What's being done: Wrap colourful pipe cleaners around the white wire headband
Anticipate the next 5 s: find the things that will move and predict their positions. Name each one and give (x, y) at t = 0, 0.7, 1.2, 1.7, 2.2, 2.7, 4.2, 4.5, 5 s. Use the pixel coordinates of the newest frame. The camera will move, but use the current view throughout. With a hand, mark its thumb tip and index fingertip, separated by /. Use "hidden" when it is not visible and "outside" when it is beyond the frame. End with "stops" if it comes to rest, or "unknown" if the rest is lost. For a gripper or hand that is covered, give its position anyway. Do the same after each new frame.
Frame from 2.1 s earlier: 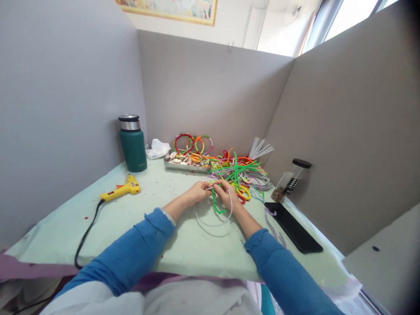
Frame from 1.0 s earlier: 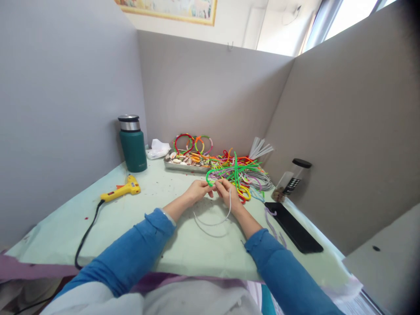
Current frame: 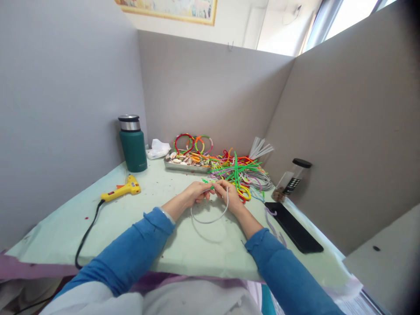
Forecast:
green pipe cleaner: (207, 182) (208, 180) (212, 178) (211, 177) (214, 182) (212, 191) (213, 196) (213, 191) (208, 176)
left hand: (214, 183)/(213, 193) (215, 181)/(208, 190) (212, 182)/(210, 184) (211, 185)/(217, 181) (212, 184)/(216, 183) (213, 185)/(214, 184) (210, 190)/(213, 187) (211, 189)/(214, 187) (215, 185)/(211, 190)

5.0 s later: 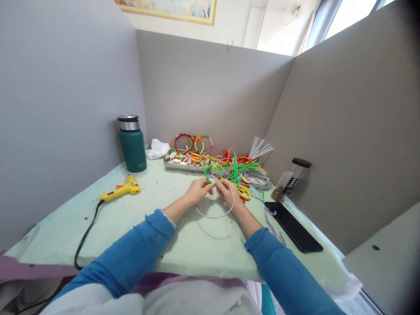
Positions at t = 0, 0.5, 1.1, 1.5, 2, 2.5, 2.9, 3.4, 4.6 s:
white wire headband: (234, 201) (222, 195) (230, 199) (227, 197) (232, 198) (234, 200) (228, 176) (218, 172) (222, 184)
green pipe cleaner: (207, 176) (207, 179) (208, 178) (207, 178) (209, 174) (217, 185) (216, 183) (210, 194) (215, 195)
left hand: (214, 185)/(211, 190) (216, 185)/(213, 192) (216, 185)/(212, 189) (212, 184)/(208, 183) (211, 183)/(217, 184) (215, 188)/(218, 184) (214, 185)/(215, 185) (216, 182)/(214, 187) (214, 185)/(214, 181)

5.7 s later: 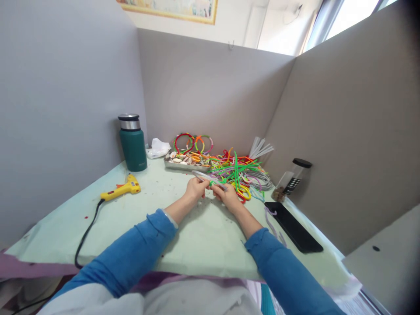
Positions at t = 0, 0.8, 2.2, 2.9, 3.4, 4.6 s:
white wire headband: (210, 179) (221, 162) (221, 151) (218, 150) (210, 160) (214, 151)
green pipe cleaner: (213, 184) (217, 184) (216, 183) (209, 194) (205, 190) (210, 180)
left hand: (208, 182)/(209, 187) (214, 187)/(218, 180) (215, 186)/(215, 186) (216, 183)/(215, 191) (214, 183)/(214, 191) (217, 185)/(214, 186)

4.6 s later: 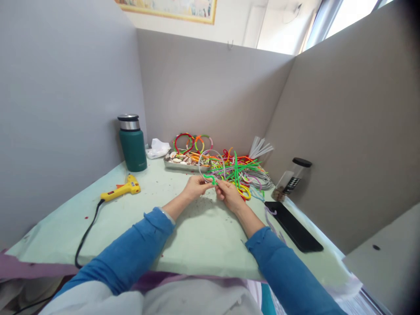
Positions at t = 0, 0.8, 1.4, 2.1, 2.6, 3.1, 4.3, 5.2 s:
white wire headband: (213, 151) (217, 150) (214, 157) (216, 154) (227, 148) (222, 149) (216, 159) (214, 166)
green pipe cleaner: (210, 179) (208, 174) (207, 178) (212, 182) (216, 180) (215, 182) (208, 187) (206, 188)
left hand: (217, 185)/(214, 186) (214, 181)/(213, 189) (212, 181)/(210, 188) (210, 178)/(207, 185) (212, 181)/(213, 173) (213, 183)/(213, 179) (214, 182)/(211, 188) (214, 180)/(211, 189)

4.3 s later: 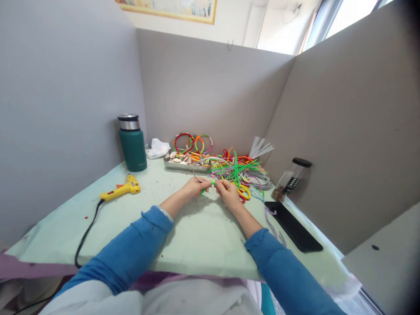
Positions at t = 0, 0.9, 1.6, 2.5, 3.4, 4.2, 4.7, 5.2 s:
white wire headband: (216, 158) (214, 166) (219, 198) (223, 187) (220, 178) (227, 166) (224, 163) (215, 188)
green pipe cleaner: (208, 186) (206, 188) (212, 182) (213, 186) (212, 190) (213, 187) (213, 180) (212, 184)

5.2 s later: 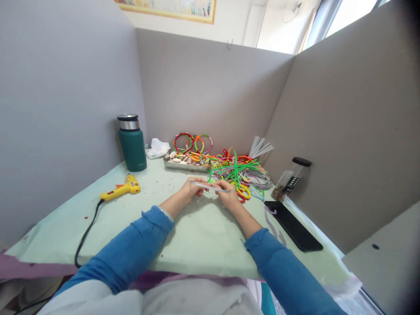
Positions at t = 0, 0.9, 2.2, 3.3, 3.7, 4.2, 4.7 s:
white wire headband: (215, 188) (224, 167) (227, 167) (223, 170) (215, 181) (223, 170) (227, 166)
left hand: (212, 185)/(208, 187) (214, 184)/(213, 181) (214, 183)/(216, 182) (215, 183)/(213, 185) (214, 183)/(213, 187) (215, 182)/(214, 185) (213, 185)/(215, 182)

